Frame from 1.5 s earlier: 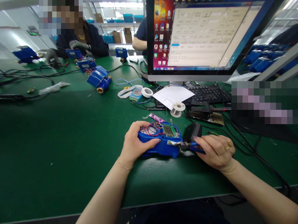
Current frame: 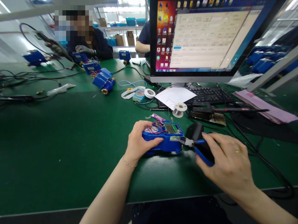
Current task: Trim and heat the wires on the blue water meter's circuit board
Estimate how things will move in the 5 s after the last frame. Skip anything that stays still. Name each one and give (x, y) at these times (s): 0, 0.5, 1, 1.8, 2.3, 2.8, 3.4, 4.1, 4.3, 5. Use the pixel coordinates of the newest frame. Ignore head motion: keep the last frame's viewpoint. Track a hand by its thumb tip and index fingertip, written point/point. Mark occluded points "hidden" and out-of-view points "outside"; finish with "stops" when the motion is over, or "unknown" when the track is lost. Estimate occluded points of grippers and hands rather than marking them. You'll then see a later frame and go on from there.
blue water meter: (164, 138) (164, 137) (164, 138) (160, 134) (158, 132) (162, 135) stops
blue-handled wire cutters: (197, 146) (200, 146) (195, 143) (193, 145) (197, 175) (199, 141) (189, 136) (189, 151) (191, 141) (188, 137)
small green and white sticker: (175, 139) (175, 138) (175, 139) (175, 141) (179, 175) (176, 152) (173, 132) (171, 145) (175, 135) (171, 133)
right hand: (198, 149)/(203, 135) (203, 150)/(202, 135) (200, 144)/(197, 132) (202, 146)/(198, 141) (216, 169)/(202, 163) (203, 142)/(202, 129) (193, 137)/(192, 126) (192, 149)/(191, 139) (196, 143)/(194, 130) (192, 141)/(189, 127)

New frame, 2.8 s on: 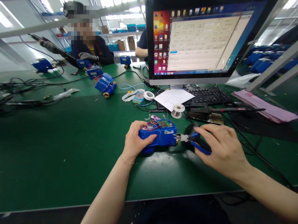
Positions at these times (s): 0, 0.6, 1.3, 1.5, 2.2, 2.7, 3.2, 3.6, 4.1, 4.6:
blue-handled wire cutters: (193, 140) (184, 135) (184, 149) (186, 139) (183, 136) (186, 134) (183, 148) (178, 148) (185, 134) (182, 134)
small green and white sticker: (171, 151) (169, 132) (167, 144) (171, 134) (168, 133) (171, 130) (166, 143) (161, 141) (160, 138) (157, 130)
left hand: (154, 134)/(148, 126) (155, 134)/(148, 126) (154, 133)/(147, 126) (154, 133)/(148, 126) (155, 133)/(148, 127) (155, 133)/(148, 127) (158, 138)/(155, 131) (158, 142)/(159, 141) (159, 141)/(159, 138) (158, 138)/(157, 130)
right hand: (197, 140)/(196, 128) (189, 136)/(187, 125) (187, 147)/(186, 138) (191, 141)/(188, 129) (187, 140)/(184, 126) (188, 138)/(187, 125) (186, 156)/(176, 147) (178, 154)/(171, 147) (189, 138)/(187, 125) (186, 134)/(184, 127)

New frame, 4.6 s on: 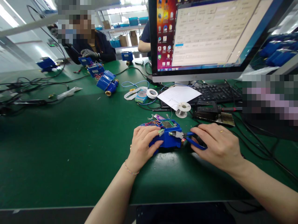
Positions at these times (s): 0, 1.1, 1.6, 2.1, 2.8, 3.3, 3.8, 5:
blue-handled wire cutters: (189, 138) (187, 148) (199, 133) (194, 141) (191, 141) stops
small green and white sticker: (161, 133) (161, 137) (162, 143) (161, 146) stops
left hand: (162, 141)/(161, 133) (170, 154)/(160, 140) (161, 144)/(161, 147) (160, 147)/(160, 151) stops
right hand: (194, 138)/(192, 130) (191, 152)/(184, 141) (203, 138)/(197, 125) (204, 141)/(195, 130) (197, 142)/(190, 131) (197, 134)/(192, 133) (203, 137)/(195, 133) (195, 137)/(188, 132)

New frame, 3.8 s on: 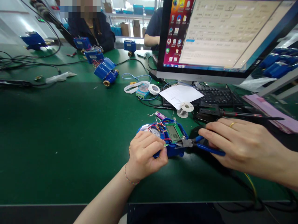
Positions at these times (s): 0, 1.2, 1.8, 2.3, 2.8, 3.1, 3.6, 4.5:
blue-handled wire cutters: (198, 144) (196, 142) (195, 144) (196, 154) (196, 157) (197, 153) (196, 153) (194, 136)
right hand: (213, 140)/(202, 135) (202, 139)/(195, 134) (207, 141)/(197, 134) (204, 155)/(202, 145) (201, 159)/(201, 148) (205, 156)/(202, 145) (218, 158)/(201, 143) (196, 132)/(191, 125)

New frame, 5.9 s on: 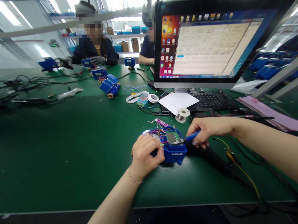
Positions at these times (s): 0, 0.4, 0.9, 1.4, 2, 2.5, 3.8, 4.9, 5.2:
blue water meter: (168, 144) (167, 145) (167, 146) (166, 146) (166, 146) (166, 146) (166, 146) (166, 146) (165, 151)
blue-handled wire cutters: (190, 138) (193, 139) (193, 150) (191, 151) (190, 151) (191, 151) (191, 151) (215, 187) (205, 178)
small green and white sticker: (162, 146) (165, 148) (165, 148) (165, 147) (165, 147) (165, 147) (165, 147) (152, 139) (155, 158)
left hand: (162, 147)/(161, 151) (165, 149)/(164, 152) (164, 148)/(164, 153) (164, 148)/(163, 152) (164, 147)/(163, 152) (164, 148)/(163, 153) (164, 147)/(163, 152) (154, 144)/(155, 143) (161, 167)/(159, 159)
right hand: (194, 147)/(193, 147) (198, 141)/(191, 133) (199, 152)/(193, 140) (198, 150)/(191, 141) (197, 151)/(191, 141) (198, 149)/(191, 142) (195, 152)/(193, 143) (213, 184)/(211, 173) (200, 181)/(199, 171)

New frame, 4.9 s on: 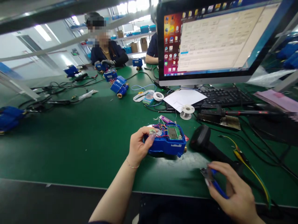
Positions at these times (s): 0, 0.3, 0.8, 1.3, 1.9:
blue water meter: (165, 140) (165, 144) (166, 144) (166, 148) (166, 147)
blue-handled wire cutters: (212, 180) (204, 173) (202, 174) stops
small green and white sticker: (152, 133) (155, 149) (156, 147) (149, 161) (169, 176)
left hand: (153, 137)/(154, 136) (160, 158)/(158, 150) (161, 161)/(159, 148) (161, 166)/(152, 161) (168, 178)/(169, 181)
right hand: (211, 178)/(209, 168) (200, 175)/(200, 166) (200, 177)/(199, 167) stops

